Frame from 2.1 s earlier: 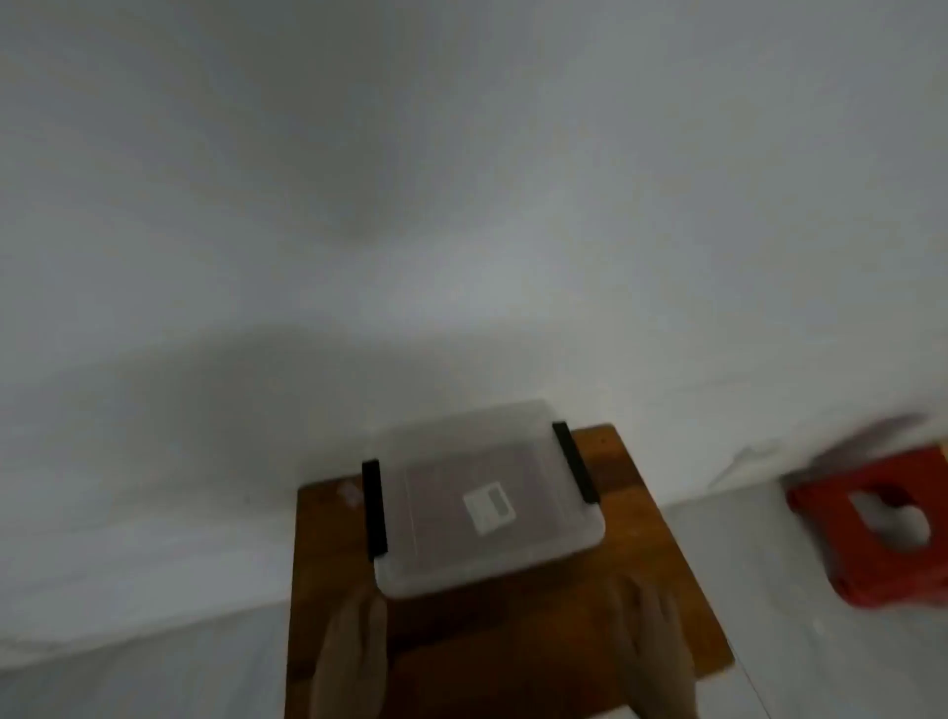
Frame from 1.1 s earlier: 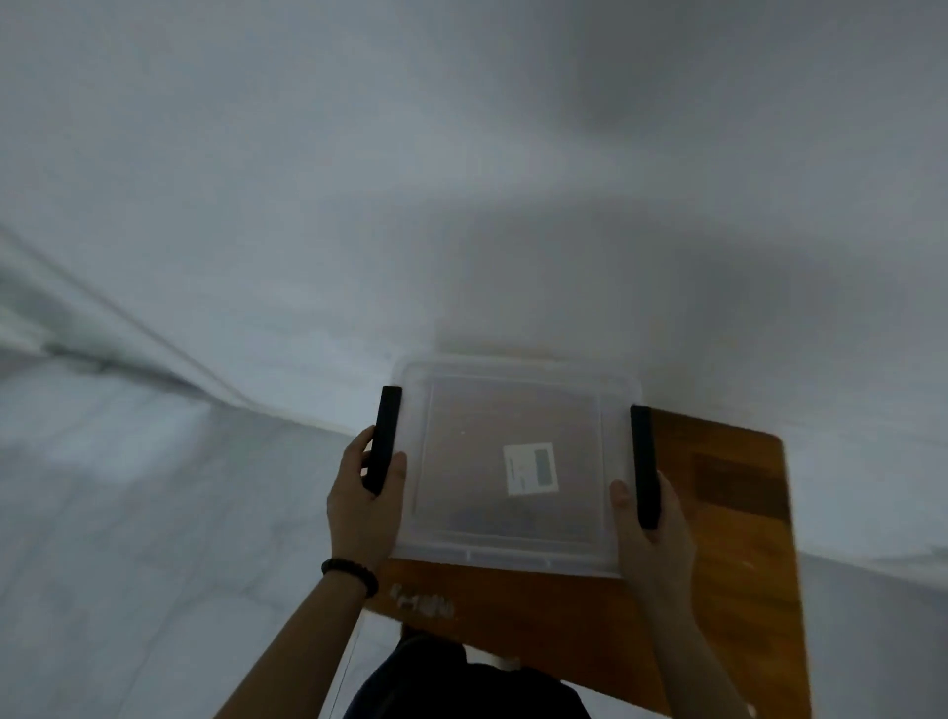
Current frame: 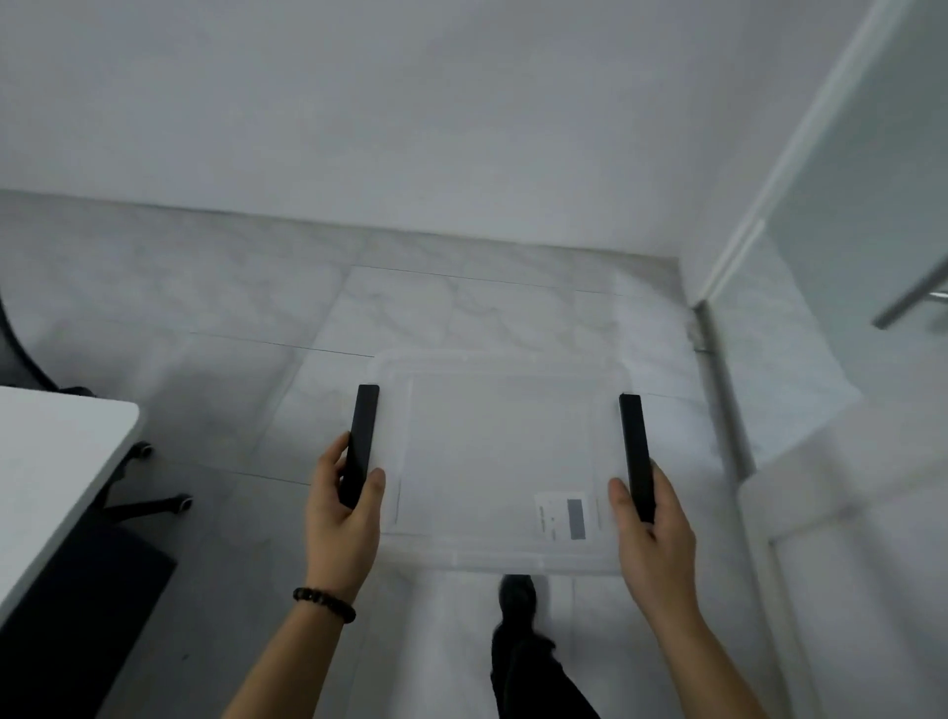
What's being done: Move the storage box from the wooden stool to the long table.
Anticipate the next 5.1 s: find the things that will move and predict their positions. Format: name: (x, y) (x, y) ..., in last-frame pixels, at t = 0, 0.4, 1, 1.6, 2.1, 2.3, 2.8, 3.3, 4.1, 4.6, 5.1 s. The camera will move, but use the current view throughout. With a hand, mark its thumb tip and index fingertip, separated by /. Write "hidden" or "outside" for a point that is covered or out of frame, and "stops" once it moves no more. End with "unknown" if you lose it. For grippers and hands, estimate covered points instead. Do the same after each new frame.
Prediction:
clear plastic storage box with black latches: (499, 470) (332, 276) (126, 177) outside outside outside outside outside outside outside outside
clear plastic box lid: (499, 460) (328, 264) (119, 168) outside outside outside outside outside outside outside outside
small white digital timer: (564, 517) (391, 290) (187, 183) (32, 123) outside outside outside outside outside outside outside
left hand: (378, 473)/(357, 434) (240, 286)/(212, 262) (44, 189)/(12, 182) outside outside outside outside outside outside outside outside
right hand: (619, 485)/(632, 456) (409, 244)/(415, 233) (177, 137)/(179, 129) (15, 80)/(18, 76) outside outside outside outside outside outside outside

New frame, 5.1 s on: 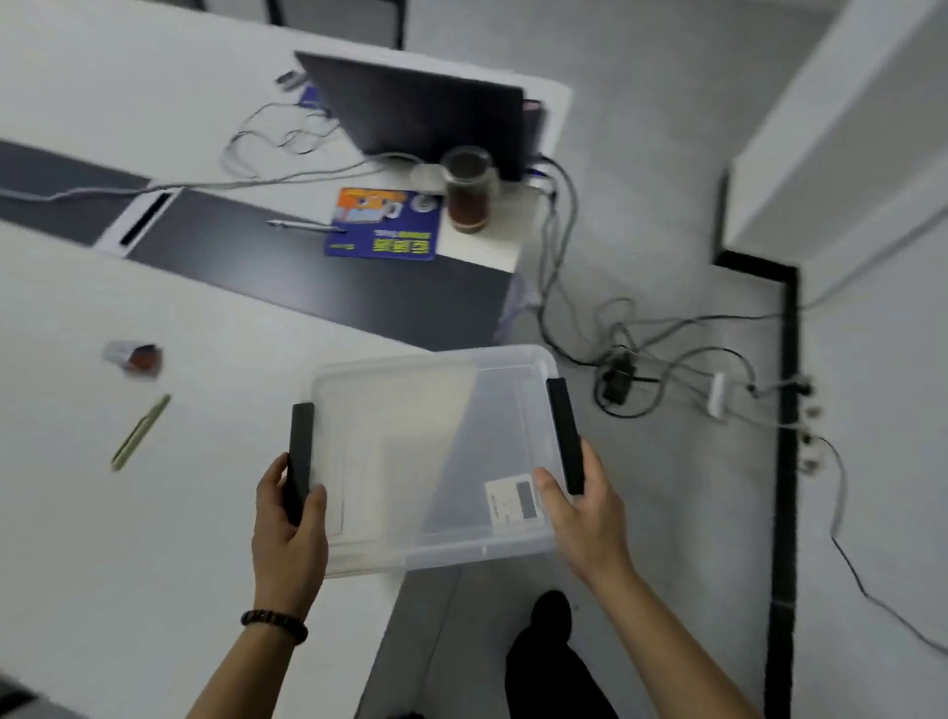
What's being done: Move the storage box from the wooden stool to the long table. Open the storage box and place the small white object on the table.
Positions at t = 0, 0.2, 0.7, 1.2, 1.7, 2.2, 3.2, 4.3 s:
clear plastic storage box with black latches: (436, 463) (372, 422) (336, 326) (339, 302) (340, 312) stops
clear plastic box lid: (436, 454) (370, 415) (341, 321) (341, 300) (339, 303) (323, 299) (384, 463) (384, 463)
small white digital timer: (512, 501) (460, 443) (421, 359) (416, 340) (416, 340) (416, 340) (416, 340) (381, 326)
left hand: (319, 487)/(294, 454) (264, 466)/(238, 452) (238, 348)/(222, 346) (214, 334)/(219, 336) (239, 325)/(230, 337) (200, 342)/(200, 339) (279, 437)/(242, 423) (320, 372)/(306, 388)
right hand: (539, 468)/(562, 431) (472, 391)/(480, 364) (424, 300)/(442, 287) (437, 276)/(448, 260) (423, 278)/(442, 254) (414, 293)/(456, 266) (452, 376)/(471, 354) (364, 316)/(378, 305)

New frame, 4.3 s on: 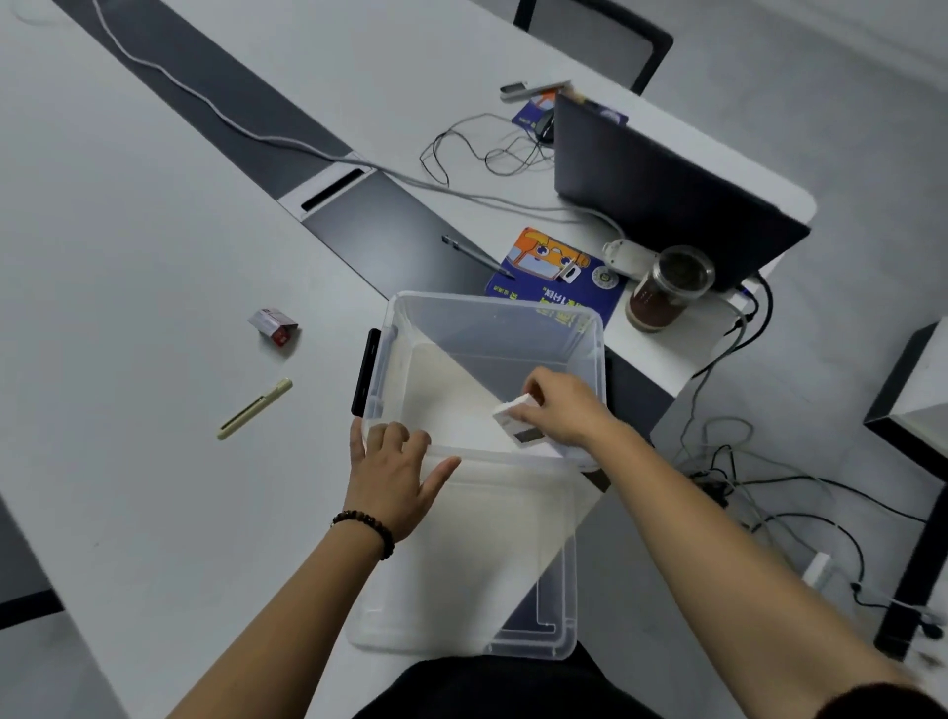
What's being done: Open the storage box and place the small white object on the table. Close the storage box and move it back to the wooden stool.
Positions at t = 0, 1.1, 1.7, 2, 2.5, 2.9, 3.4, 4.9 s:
clear plastic box lid: (468, 556) (468, 556) (468, 556) (468, 556) (468, 556) (468, 556) (468, 556) (467, 466)
small white digital timer: (521, 420) (446, 542) (448, 560) (472, 571) (421, 559) (293, 612) (252, 631) (263, 634)
left hand: (450, 458)/(424, 456) (437, 565)/(419, 501) (471, 602)/(441, 532) (453, 562)/(444, 526) (374, 539)/(397, 534) (277, 629)/(264, 611) (244, 650)/(235, 633) (362, 484)/(334, 454)
right hand: (513, 408)/(528, 397) (486, 543)/(484, 507) (488, 554)/(483, 520) (510, 535)/(493, 509) (458, 547)/(441, 522) (341, 589)/(321, 564) (318, 625)/(269, 618) (579, 497)/(605, 464)

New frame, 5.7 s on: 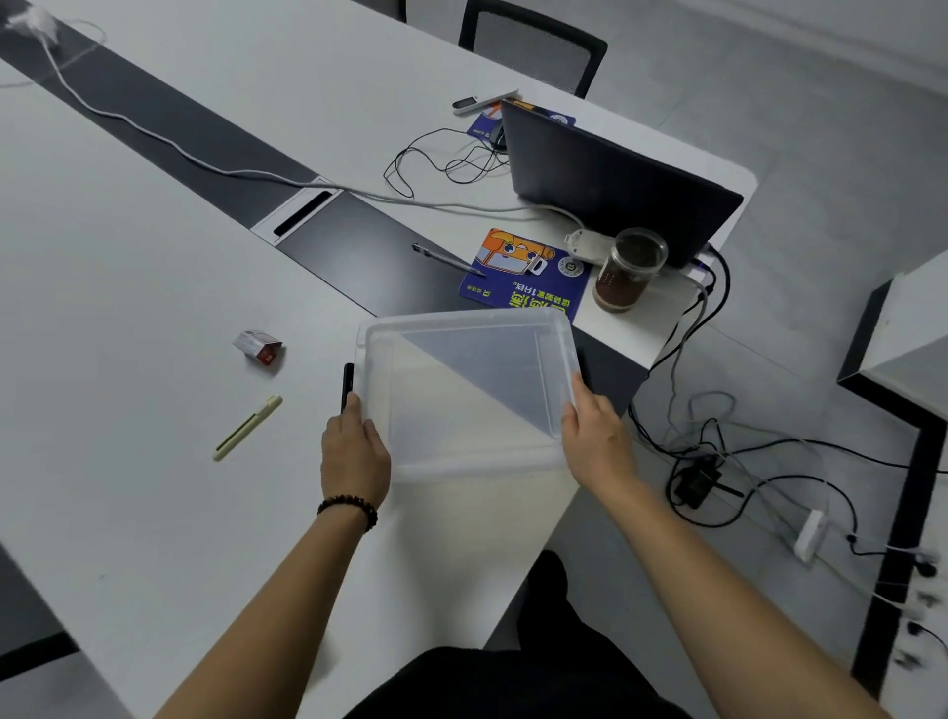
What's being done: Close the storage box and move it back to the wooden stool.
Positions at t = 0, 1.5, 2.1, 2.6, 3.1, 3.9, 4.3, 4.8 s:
clear plastic storage box with black latches: (467, 400) (468, 436) (466, 439) (453, 472) outside outside outside outside
clear plastic box lid: (467, 391) (467, 430) (464, 431) (448, 465) outside outside outside outside
left hand: (366, 421)/(354, 393) (420, 454)/(354, 448) (421, 459)/(345, 463) (377, 533)/(309, 542) outside unknown
right hand: (571, 404)/(580, 370) (535, 433)/(584, 410) (533, 422)/(574, 389) (523, 438)/(545, 397) (246, 691)/(279, 570) outside outside outside

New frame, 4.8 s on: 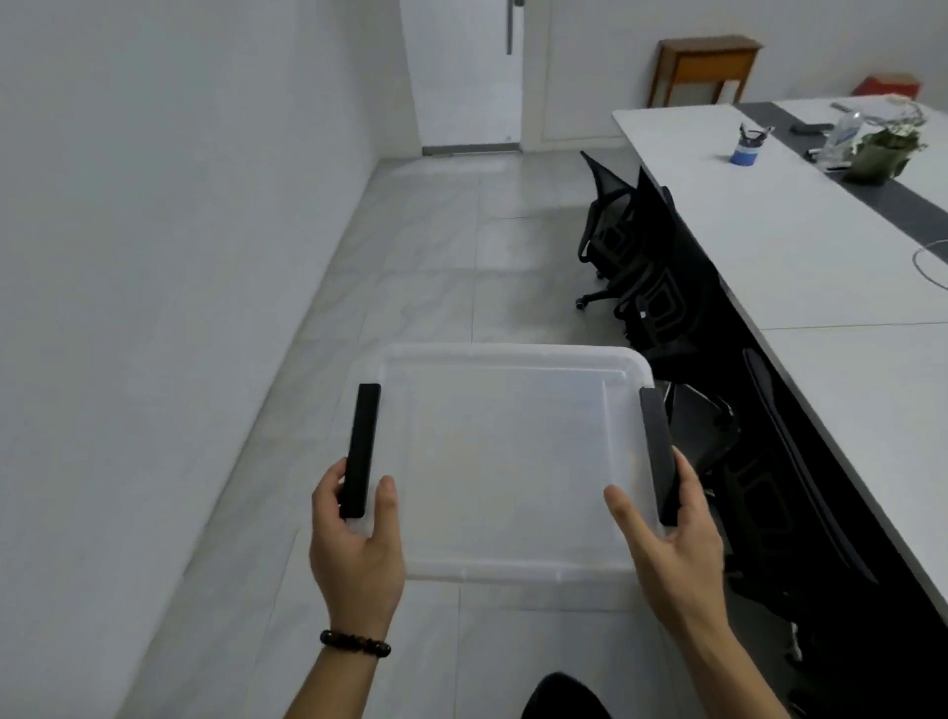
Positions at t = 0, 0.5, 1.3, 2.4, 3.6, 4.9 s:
clear plastic storage box with black latches: (510, 467) (495, 211) (502, 100) (564, 32) (688, 1) (712, 16)
clear plastic box lid: (510, 458) (496, 207) (502, 98) (565, 31) outside (712, 15)
left hand: (389, 479)/(358, 460) (428, 210)/(415, 203) (461, 97)/(456, 94) (539, 31)/(537, 30) outside (696, 17)/(688, 19)
right hand: (611, 493)/(661, 442) (548, 214)/(585, 201) (529, 102)/(551, 95) (578, 30)/(593, 30) (698, 4)/(711, 3) (728, 10)/(736, 14)

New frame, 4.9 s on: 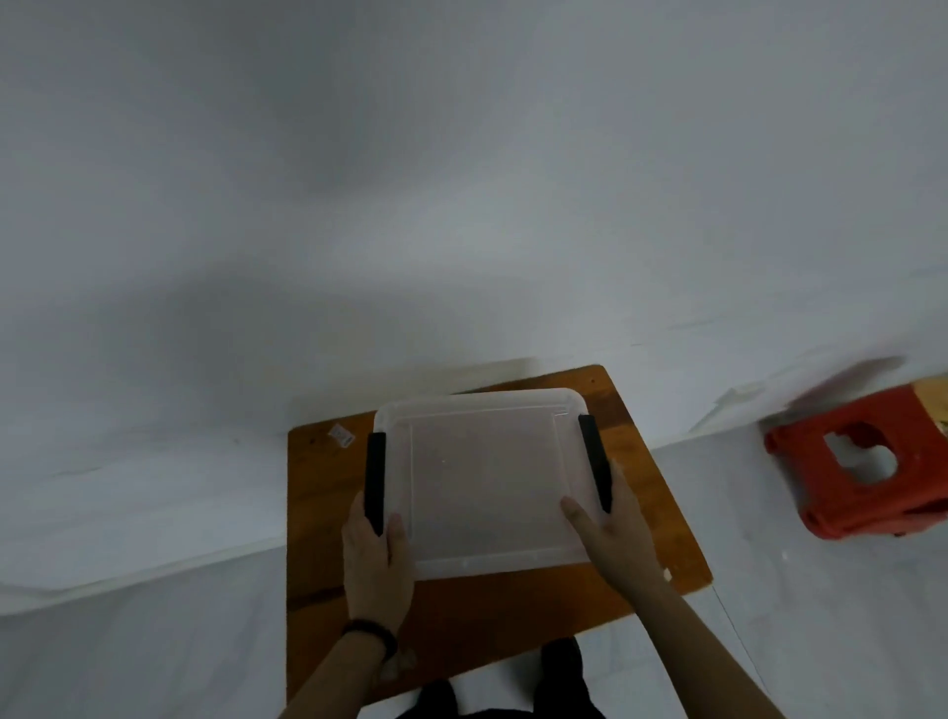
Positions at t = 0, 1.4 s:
clear plastic storage box with black latches: (486, 488) (483, 435)
clear plastic box lid: (486, 480) (482, 425)
left hand: (396, 514)/(365, 490) (468, 498)/(398, 454)
right hand: (558, 494)/(598, 457) (578, 341)/(576, 291)

